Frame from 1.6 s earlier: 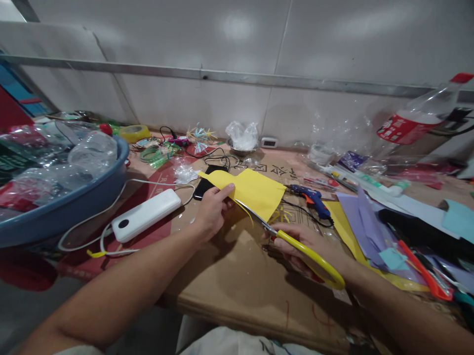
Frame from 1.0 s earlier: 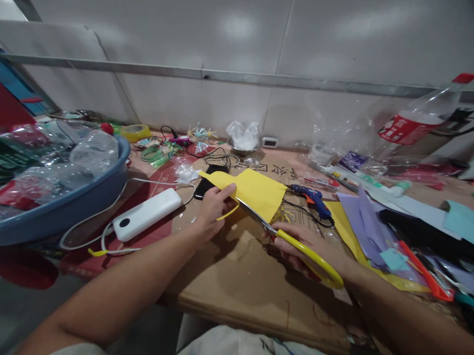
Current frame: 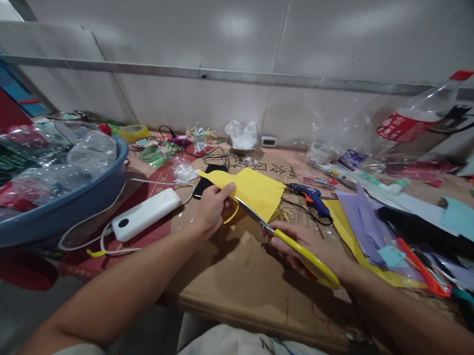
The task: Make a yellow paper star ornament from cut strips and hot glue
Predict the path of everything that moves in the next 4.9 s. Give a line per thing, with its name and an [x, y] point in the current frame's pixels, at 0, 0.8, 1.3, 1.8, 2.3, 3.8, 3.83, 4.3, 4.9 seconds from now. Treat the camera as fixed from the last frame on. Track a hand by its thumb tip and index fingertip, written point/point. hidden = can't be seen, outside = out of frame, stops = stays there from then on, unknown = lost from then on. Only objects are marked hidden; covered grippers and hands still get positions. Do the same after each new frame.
thin yellow paper strip: [233, 214] [234, 215] [236, 216] [240, 216] [237, 216] [240, 223] stops

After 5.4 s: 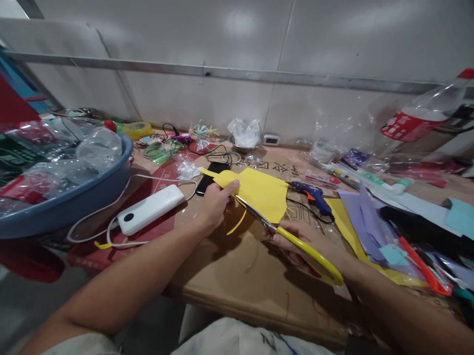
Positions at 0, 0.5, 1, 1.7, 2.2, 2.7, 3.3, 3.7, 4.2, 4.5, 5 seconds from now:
yellow paper sheet: [259, 191] [260, 191] [259, 191] [259, 193] [260, 192] [260, 192] [258, 191] [258, 191] [254, 166] [246, 158] [241, 159]
scissors with yellow and red handles: [284, 236] [286, 234] [283, 233] [282, 234] [281, 234] [281, 235] [278, 234] [278, 233] [278, 204] [271, 198] [267, 198]
thin yellow paper strip: [239, 222] [243, 221] [243, 225] [240, 225] [244, 226] [245, 226] [246, 227] [246, 226] [244, 195] [244, 188] [241, 192]
left hand: [244, 182]/[240, 185] [243, 178]/[233, 184] [243, 179]/[236, 184] [243, 181]/[236, 185] [241, 179]/[235, 184] [241, 179]/[235, 184] [240, 177]/[237, 183] [238, 178]/[235, 183] [237, 140]/[234, 150] [233, 135]/[229, 145] [232, 137]/[226, 150]
right hand: [266, 242]/[278, 247] [270, 234]/[276, 246] [268, 236]/[273, 248] [268, 237]/[272, 249] [268, 238]/[274, 248] [267, 240]/[274, 249] [264, 239]/[264, 244] [265, 237]/[269, 247] [266, 206]/[268, 214] [263, 197]/[256, 203] [258, 200]/[254, 203]

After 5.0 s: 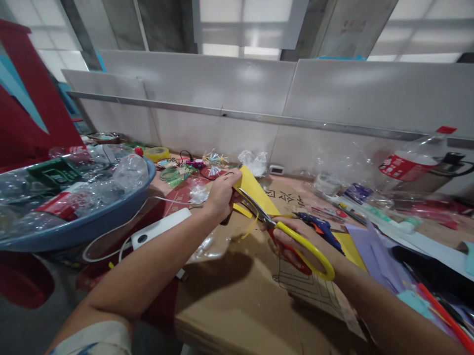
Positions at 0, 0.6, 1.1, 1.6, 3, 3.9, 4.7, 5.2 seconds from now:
left hand: [247, 172]/[240, 181] [247, 172]/[240, 181] [247, 172]/[240, 181] [246, 170]/[238, 178] [248, 174]/[242, 180] [246, 176]/[240, 182] [244, 172]/[241, 177] [242, 175]/[244, 164]
right hand: [270, 231]/[264, 234] [269, 231]/[266, 237] [266, 235]/[265, 237] [270, 229]/[264, 234] [266, 232]/[263, 235] [263, 234]/[263, 237] [265, 231]/[265, 235] [271, 219]/[267, 227]

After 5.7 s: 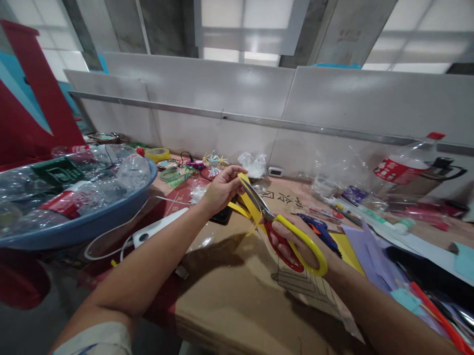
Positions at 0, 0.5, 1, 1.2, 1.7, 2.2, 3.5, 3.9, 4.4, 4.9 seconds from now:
yellow paper sheet: [250, 199] [250, 197] [249, 192] [249, 192] [249, 187] [250, 185] [253, 182] [356, 147] outside outside
scissors with yellow and red handles: [276, 224] [274, 223] [274, 225] [274, 225] [272, 225] [272, 224] [297, 284] [270, 302] [273, 315] [277, 328]
thin yellow paper strip: [255, 227] [255, 227] [256, 227] [257, 228] [258, 229] [255, 221] [247, 258] [247, 258] [247, 258] hidden
left hand: [247, 178]/[246, 173] [246, 180]/[244, 178] [246, 181]/[244, 178] [247, 181]/[244, 178] [248, 182]/[245, 179] [249, 183]/[246, 181] [241, 155]/[235, 154] [341, 112]/[339, 106] outside [431, 215]/[422, 208]
right hand: [268, 221]/[263, 226] [265, 223]/[266, 230] [264, 225]/[268, 231] [265, 226]/[265, 229] [266, 225]/[263, 230] [265, 227]/[261, 227] [288, 294]/[278, 285] [277, 319]/[270, 296] unknown

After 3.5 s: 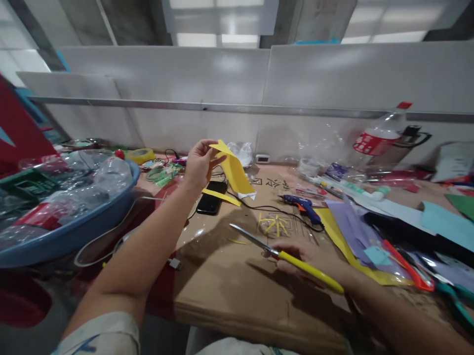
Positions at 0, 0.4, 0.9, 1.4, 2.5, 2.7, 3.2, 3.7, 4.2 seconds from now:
yellow paper sheet: [234, 170] [326, 123] outside [445, 217] stops
scissors with yellow and red handles: [281, 256] [254, 276] [256, 285] [257, 296] [306, 256] [305, 262] [264, 271] [264, 266] [264, 266]
thin yellow paper strip: [238, 242] [238, 242] [238, 242] hidden [257, 225] [253, 224] [271, 198] [287, 197] [291, 194]
left hand: [219, 144]/[214, 144] [307, 90]/[304, 83] outside [398, 179]/[391, 174] [243, 245]/[247, 248] [241, 237]/[240, 239] [274, 202]/[266, 199] [285, 208]/[281, 206] [282, 210]/[279, 210]
right hand: [273, 266]/[266, 260] [267, 289]/[261, 271] unknown

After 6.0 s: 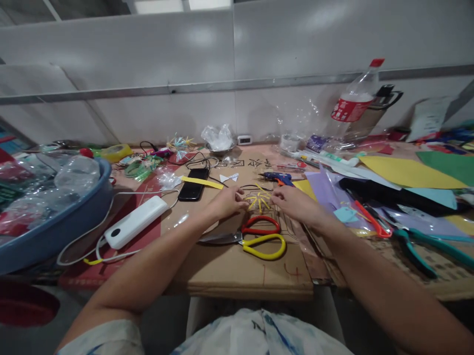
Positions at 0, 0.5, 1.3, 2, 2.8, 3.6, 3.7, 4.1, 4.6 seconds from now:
thin yellow paper strip: [259, 191] [256, 189] hidden hidden [251, 208] stops
yellow paper strip star: [258, 201] [257, 202] [241, 186] [256, 176] [229, 161] [228, 163] [227, 162] [229, 163] [231, 163]
blue hot glue gun: [281, 178] [281, 178] [281, 178] [281, 178] [281, 180] [288, 160] [286, 160] [279, 163] [277, 164]
left hand: [249, 206]/[245, 197] [249, 205]/[245, 188] [239, 181]/[237, 170] [243, 176]/[250, 179] [222, 167]/[223, 165] [225, 169]/[224, 167] [225, 169]/[223, 167] [229, 170]/[226, 170] [232, 172]/[229, 171]
right hand: [271, 199]/[274, 207] [268, 197]/[268, 204] [267, 188]/[265, 189] [269, 173]/[267, 175] [284, 183]/[285, 183] [281, 175]/[285, 168] [280, 175]/[282, 169] [273, 178]/[272, 173] [273, 180]/[271, 174]

